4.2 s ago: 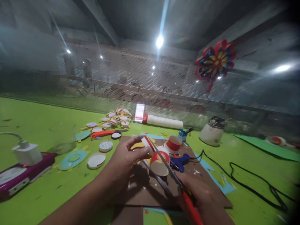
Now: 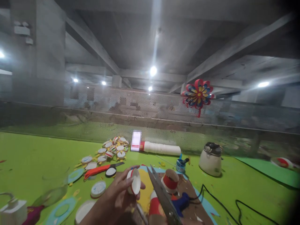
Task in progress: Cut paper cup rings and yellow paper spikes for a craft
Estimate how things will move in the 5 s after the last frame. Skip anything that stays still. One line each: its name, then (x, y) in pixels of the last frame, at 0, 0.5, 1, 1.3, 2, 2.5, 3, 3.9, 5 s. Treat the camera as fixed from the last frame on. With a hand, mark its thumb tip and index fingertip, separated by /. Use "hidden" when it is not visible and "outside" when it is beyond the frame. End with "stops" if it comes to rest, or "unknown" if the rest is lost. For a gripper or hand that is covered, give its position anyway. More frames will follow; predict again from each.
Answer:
large red and yellow handled scissors: hidden outside (178, 224) (175, 222) outside outside outside outside outside
white paper cup bottom with red rim: (134, 182) (137, 179) (139, 181) (141, 181) (143, 184) (142, 181) (139, 182) (136, 182) (147, 197)
left hand: (133, 175)/(140, 170) (136, 183)/(137, 164) (143, 186)/(138, 165) (146, 191)/(140, 171) (144, 201)/(138, 171) (144, 199)/(138, 174) (142, 194)/(138, 170) (132, 174)/(137, 173) (142, 186)/(147, 186)

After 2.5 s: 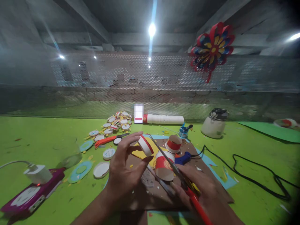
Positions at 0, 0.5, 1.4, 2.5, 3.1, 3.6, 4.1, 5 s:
large red and yellow handled scissors: (183, 181) (176, 182) (184, 177) (182, 176) (182, 176) stops
white paper cup bottom with red rim: (146, 145) (142, 146) (140, 146) (151, 158) (151, 159) stops
left hand: (148, 159)/(141, 139) (147, 155)/(140, 135) (135, 140)/(140, 139) (146, 149)/(151, 148) (146, 150)/(150, 149) (145, 149)/(149, 149) (146, 148)/(151, 149) (146, 147)/(155, 151)
right hand: (178, 183)/(172, 169) (179, 192)/(171, 171) (178, 180)/(172, 173) (183, 177)/(173, 162) (185, 181)/(173, 161) (186, 181)/(174, 162) (188, 184)/(174, 162) (189, 183)/(175, 162)

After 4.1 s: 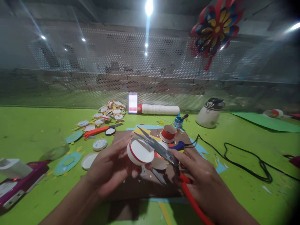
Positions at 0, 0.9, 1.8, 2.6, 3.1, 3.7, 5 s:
white paper cup bottom with red rim: (140, 151) (139, 150) (136, 154) (134, 151) (136, 141) (140, 144) (138, 146)
left hand: (135, 138)/(140, 139) (136, 137)/(145, 141) (131, 138)/(143, 145) (133, 137)/(142, 149) (127, 133)/(139, 131) (134, 139)/(144, 133) (131, 137)/(142, 139)
right hand: (180, 172)/(167, 151) (182, 172)/(168, 152) (183, 173)/(169, 155) (184, 173)/(169, 156) (181, 169)/(170, 154) (184, 172)/(169, 152) (189, 173)/(170, 154)

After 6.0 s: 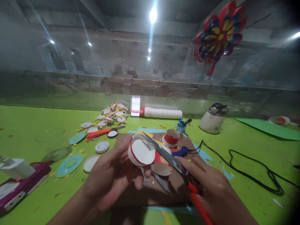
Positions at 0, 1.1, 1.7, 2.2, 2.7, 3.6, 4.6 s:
large red and yellow handled scissors: (183, 171) (183, 172) (182, 172) (182, 175) (182, 176) (183, 176) (187, 166)
white paper cup bottom with red rim: (141, 151) (141, 154) (139, 155) (138, 157) (137, 157) (138, 160) (142, 144)
left hand: (136, 138)/(148, 143) (137, 137)/(150, 151) (136, 138)/(145, 157) (135, 139)/(145, 153) (134, 138)/(142, 153) (136, 139)/(148, 165) (138, 140)/(141, 136)
right hand: (191, 179)/(175, 159) (193, 183)/(174, 159) (194, 183)/(174, 160) (193, 183)/(174, 162) (192, 184)/(174, 162) (192, 184)/(175, 162) (188, 169)/(178, 159)

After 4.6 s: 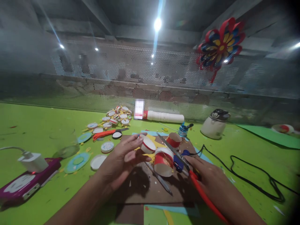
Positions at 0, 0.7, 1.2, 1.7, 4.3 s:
large red and yellow handled scissors: (188, 167) (200, 200) (197, 174) (200, 175) hidden
white paper cup bottom with red rim: (148, 144) (130, 153) (125, 170) (125, 169) hidden
left hand: (144, 140)/(147, 137) (140, 162)/(129, 143) (131, 178)/(126, 166) (130, 158)/(129, 173) unknown
right hand: (189, 171)/(180, 161) (214, 212)/(190, 191) (198, 182)/(190, 168) (199, 177)/(193, 165) (101, 165)/(103, 158)

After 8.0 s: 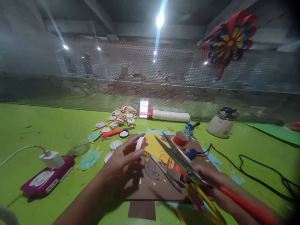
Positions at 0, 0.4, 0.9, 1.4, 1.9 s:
large red and yellow handled scissors: (196, 177) (183, 178) (180, 180) (182, 184) (182, 183)
white paper cup bottom with red rim: (141, 146) (136, 142) (140, 147) (141, 151) (141, 151)
left hand: (144, 151)/(145, 135) (140, 151)/(140, 134) (142, 160)/(144, 138) (141, 161)/(146, 140) (141, 159)/(147, 141)
right hand: (202, 195)/(179, 179) (184, 203)/(172, 173) (185, 210)/(176, 173) (187, 208)/(178, 176) (186, 205)/(177, 173)

